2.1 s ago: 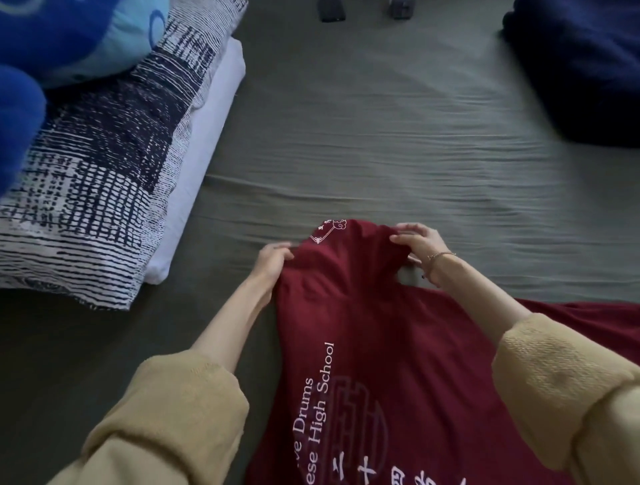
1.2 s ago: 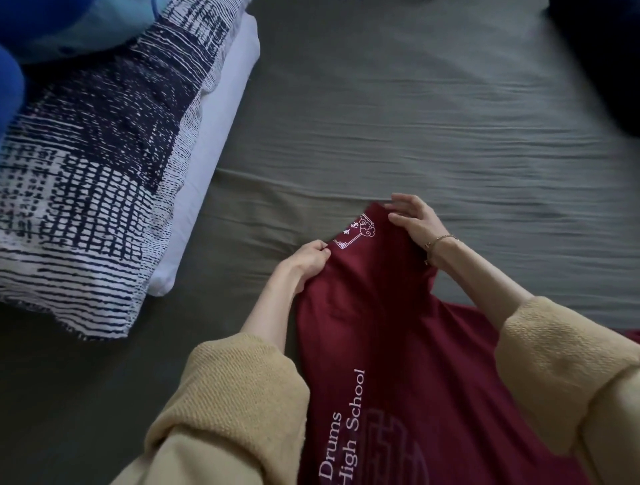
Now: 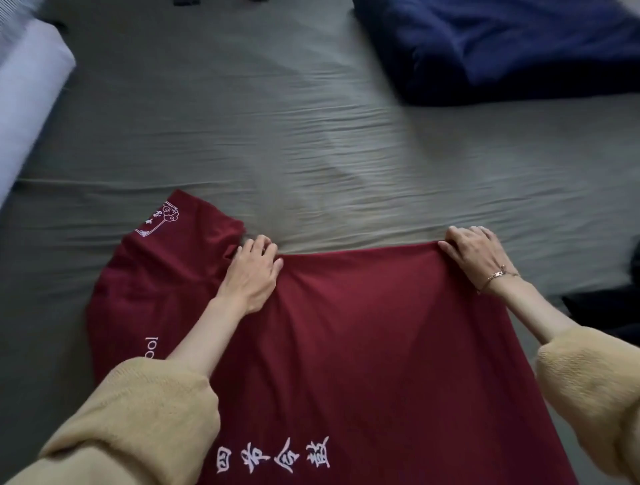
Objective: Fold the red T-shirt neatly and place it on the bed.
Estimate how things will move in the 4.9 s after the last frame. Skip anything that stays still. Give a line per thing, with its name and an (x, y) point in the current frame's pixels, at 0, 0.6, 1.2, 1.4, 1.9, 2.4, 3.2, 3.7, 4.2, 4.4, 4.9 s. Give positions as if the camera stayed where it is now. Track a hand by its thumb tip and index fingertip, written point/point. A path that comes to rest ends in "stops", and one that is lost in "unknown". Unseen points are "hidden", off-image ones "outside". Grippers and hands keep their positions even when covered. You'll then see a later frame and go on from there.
red T-shirt: (335, 410) (336, 420) (333, 434) (335, 437) (341, 457) (347, 471) outside outside outside outside outside
left hand: (283, 254)/(274, 252) (281, 262)/(271, 245) (388, 401)/(364, 341) (426, 440)/(391, 375) outside/(442, 442) outside outside outside outside outside outside
right hand: (434, 241)/(450, 248) (471, 244)/(488, 239) (492, 304)/(509, 305) (513, 350)/(524, 355) (562, 478)/outside outside outside outside outside outside outside

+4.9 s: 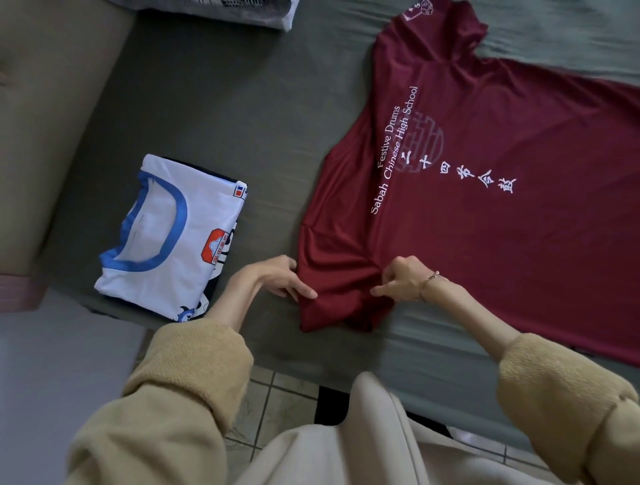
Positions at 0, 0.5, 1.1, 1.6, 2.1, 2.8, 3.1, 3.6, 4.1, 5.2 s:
red T-shirt: (508, 191) (513, 193) (511, 194) (508, 190) (505, 185) (462, 177) (452, 159) (430, 142) (439, 142) (452, 136)
left hand: (313, 296)/(305, 281) (307, 302)/(308, 300) (283, 315)/(283, 314) (299, 221)/(290, 220) (305, 170)/(301, 179) (343, 106)/(340, 98) (365, 87)/(362, 96) (353, 71)/(348, 77) (364, 52)/(341, 71) (357, 48)/(346, 61)
right hand: (369, 290)/(388, 296) (388, 330)/(390, 343) (381, 333)/(401, 341) (373, 297)/(378, 301) (389, 219)/(388, 223) (388, 116)/(384, 112) (403, 74)/(398, 69) (373, 53)/(366, 45) (413, 21)/outside (466, 8)/(480, 17)

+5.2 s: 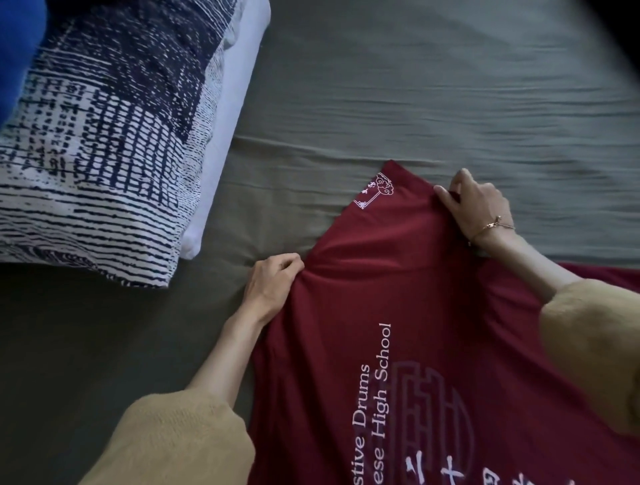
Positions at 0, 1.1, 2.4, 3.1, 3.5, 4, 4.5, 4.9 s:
red T-shirt: (480, 390) (484, 463) outside outside outside outside (610, 469) (613, 472)
left hand: (302, 259)/(289, 277) (241, 307)/(244, 305) outside outside outside (554, 337)/(534, 298) (602, 258)/(577, 254) (625, 255)/(585, 247)
right hand: (437, 185)/(457, 190) (318, 321)/(308, 298) outside outside outside outside outside outside

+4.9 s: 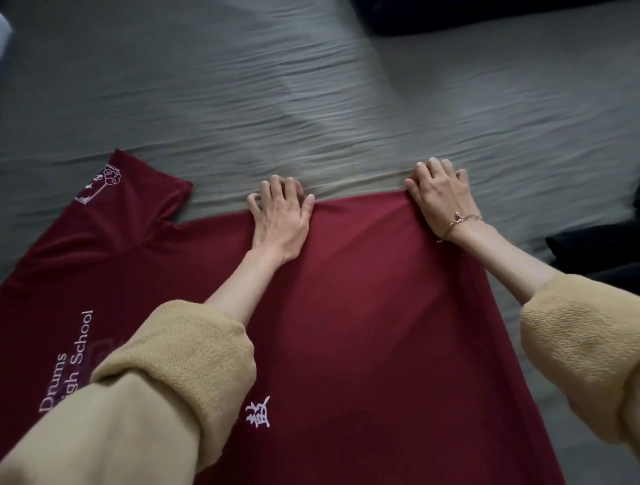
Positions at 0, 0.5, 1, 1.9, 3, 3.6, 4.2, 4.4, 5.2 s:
red T-shirt: (295, 380) (278, 408) (267, 447) (263, 480) outside outside (248, 438) (253, 397) (257, 375)
left hand: (310, 191)/(297, 192) (381, 279)/(353, 242) (373, 413)/(349, 361) outside outside outside outside outside/(71, 479) (254, 438)/(232, 387)
right hand: (404, 176)/(416, 176) (401, 286)/(404, 234) (395, 414)/(388, 357) outside outside outside (533, 463)/(532, 440) (519, 416)/(531, 404) (407, 440)/(413, 389)

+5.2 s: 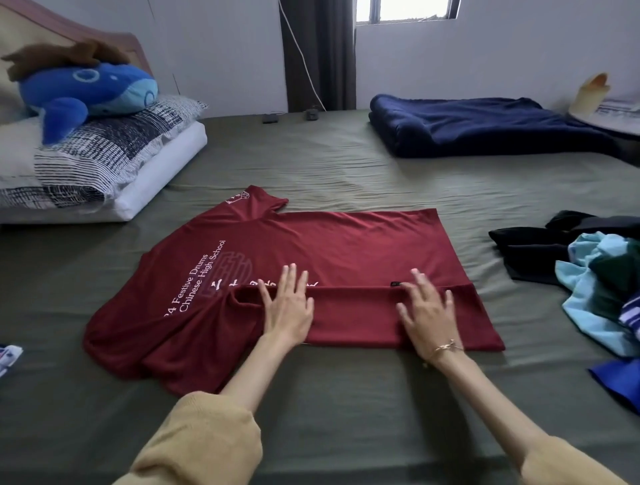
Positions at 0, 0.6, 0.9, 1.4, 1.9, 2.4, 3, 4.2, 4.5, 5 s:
red T-shirt: (312, 275) (309, 282) (310, 284) (292, 277) (285, 273) (287, 275) (292, 274) (300, 282) (301, 282) (296, 283)
left hand: (308, 292)/(302, 264) (243, 316)/(260, 297) (131, 347)/(159, 325) (106, 296)/(133, 328) (115, 306)/(119, 304) (115, 307)/(116, 322) (112, 308)/(116, 321) (113, 304)/(116, 317) (111, 304)/(115, 316) (126, 321)/(117, 292)
right hand: (397, 301)/(403, 277) (304, 337)/(288, 312) (228, 388)/(204, 362) (177, 258)/(177, 242) (187, 237)/(207, 231) (196, 259)/(218, 248) (228, 260)/(239, 245) (229, 295)/(207, 289) (217, 319)/(186, 299) (243, 350)/(220, 297)

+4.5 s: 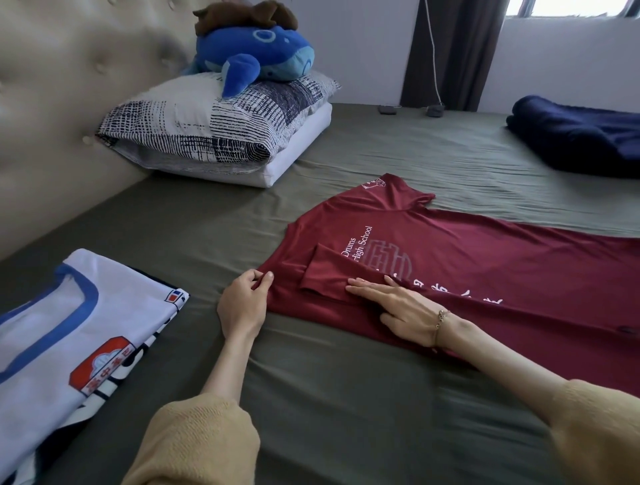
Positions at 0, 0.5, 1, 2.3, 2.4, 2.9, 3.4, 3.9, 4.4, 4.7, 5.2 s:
red T-shirt: (478, 295) (491, 296) (497, 296) (560, 415) (569, 437) outside (565, 465) (559, 455) (568, 464) (590, 479) (545, 442)
left hand: (267, 269)/(267, 282) (296, 292)/(283, 258) (348, 340)/(375, 285) (314, 484)/(363, 394) outside/(360, 410) outside/(352, 448) outside/(516, 446) outside/(628, 483) outside outside (376, 424)/(372, 384)
right hand: (386, 315)/(347, 282) (430, 362)/(401, 291) (621, 398)/(563, 323) outside outside outside outside outside outside outside outside

